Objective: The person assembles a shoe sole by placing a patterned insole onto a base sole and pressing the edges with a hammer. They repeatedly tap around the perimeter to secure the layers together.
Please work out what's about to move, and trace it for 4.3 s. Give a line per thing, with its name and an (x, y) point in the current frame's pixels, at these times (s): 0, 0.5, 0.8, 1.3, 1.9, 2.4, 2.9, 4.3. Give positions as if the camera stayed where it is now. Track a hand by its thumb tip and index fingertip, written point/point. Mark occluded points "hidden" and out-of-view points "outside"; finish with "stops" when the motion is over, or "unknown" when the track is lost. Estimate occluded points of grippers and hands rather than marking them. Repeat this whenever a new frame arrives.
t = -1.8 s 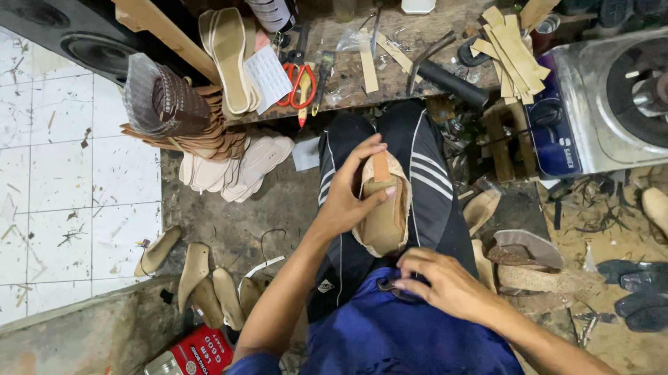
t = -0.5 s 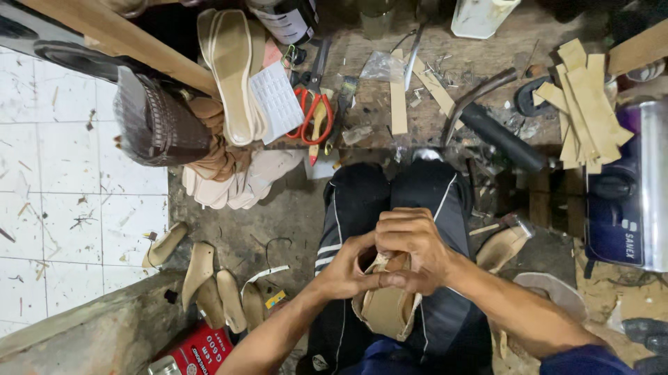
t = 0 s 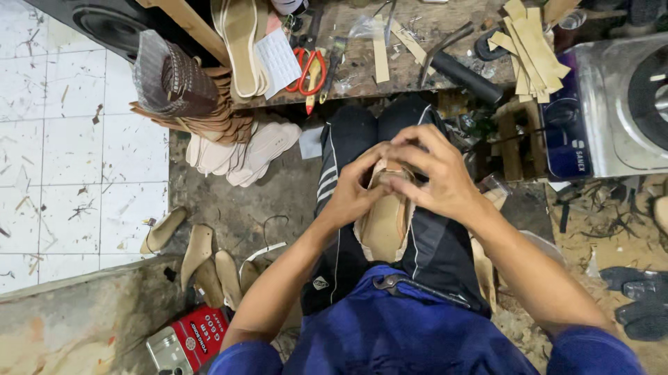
wooden shoe last with beige patterned upper: (384, 210) (387, 211) (387, 211) (380, 199) (387, 211) (409, 208) (399, 206) (370, 212)
dark metal lasting pincers: (412, 285) (412, 285) (412, 285) (400, 281) (455, 253) (436, 220) (431, 211) hidden
left hand: (397, 187)/(393, 146) (390, 183)/(393, 147) (391, 190)/(392, 152) (385, 167)/(381, 134) (399, 191)/(391, 153) (414, 212)/(418, 173) (401, 208)/(408, 172) (385, 243)/(307, 209)
right hand: (396, 175)/(398, 159) (388, 181)/(397, 160) (386, 177)/(392, 162) (397, 297)/(407, 284) (473, 286)/(459, 267) (445, 251)/(450, 230) (437, 242)/(446, 231) (390, 247)/(402, 221)

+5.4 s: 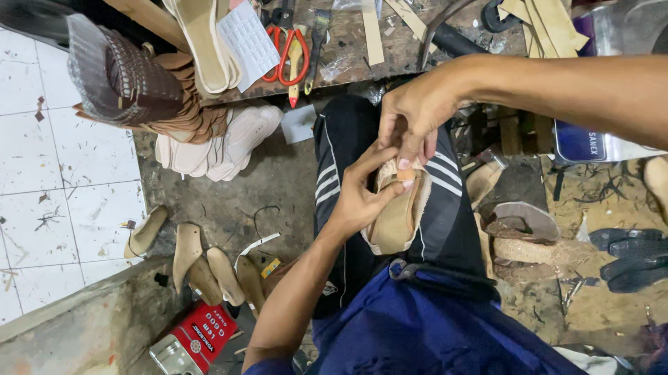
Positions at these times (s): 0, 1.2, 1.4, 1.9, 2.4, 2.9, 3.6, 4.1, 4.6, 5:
wooden shoe last with beige patterned upper: (397, 206) (388, 191) (403, 197) (392, 215) (331, 197) (279, 199) (349, 137) (366, 124) (376, 132) (376, 131)
dark metal lasting pincers: (428, 276) (428, 276) (428, 276) (428, 276) (428, 276) (428, 276) (428, 276) (417, 274) (420, 189) (421, 157)
left hand: (406, 186)/(400, 151) (399, 187)/(381, 123) (414, 210)/(384, 166) (404, 233)/(349, 208) (323, 259)/(285, 187) (222, 217)/(239, 211) (283, 140)/(302, 132) (371, 138)/(365, 99) (365, 150)/(377, 115) (368, 153)/(377, 115)
right hand: (402, 169)/(393, 165) (406, 193)/(405, 104) (409, 216)/(470, 150) (409, 249)/(477, 207) (357, 194)/(345, 135) (326, 191)/(300, 160) (413, 152)/(383, 109) (421, 288)/(425, 271) (416, 192)/(401, 180) (407, 162)/(413, 168)

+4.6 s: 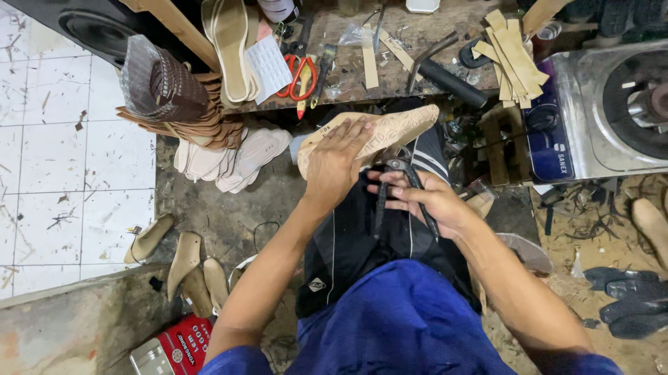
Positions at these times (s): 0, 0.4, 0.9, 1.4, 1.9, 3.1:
dark metal lasting pincers: (403, 187) (406, 163) (387, 183) (371, 186) (371, 194) (379, 168)
left hand: (358, 155)/(368, 124) (360, 158)/(368, 124) (341, 174)/(342, 148) (339, 177)/(343, 151) (341, 181)/(345, 155) (355, 157)/(355, 124)
right hand: (399, 191)/(388, 181) (393, 167)/(400, 175) (380, 194)/(380, 187) (362, 199)/(375, 197) (362, 206)/(375, 204) (382, 186)/(391, 177)

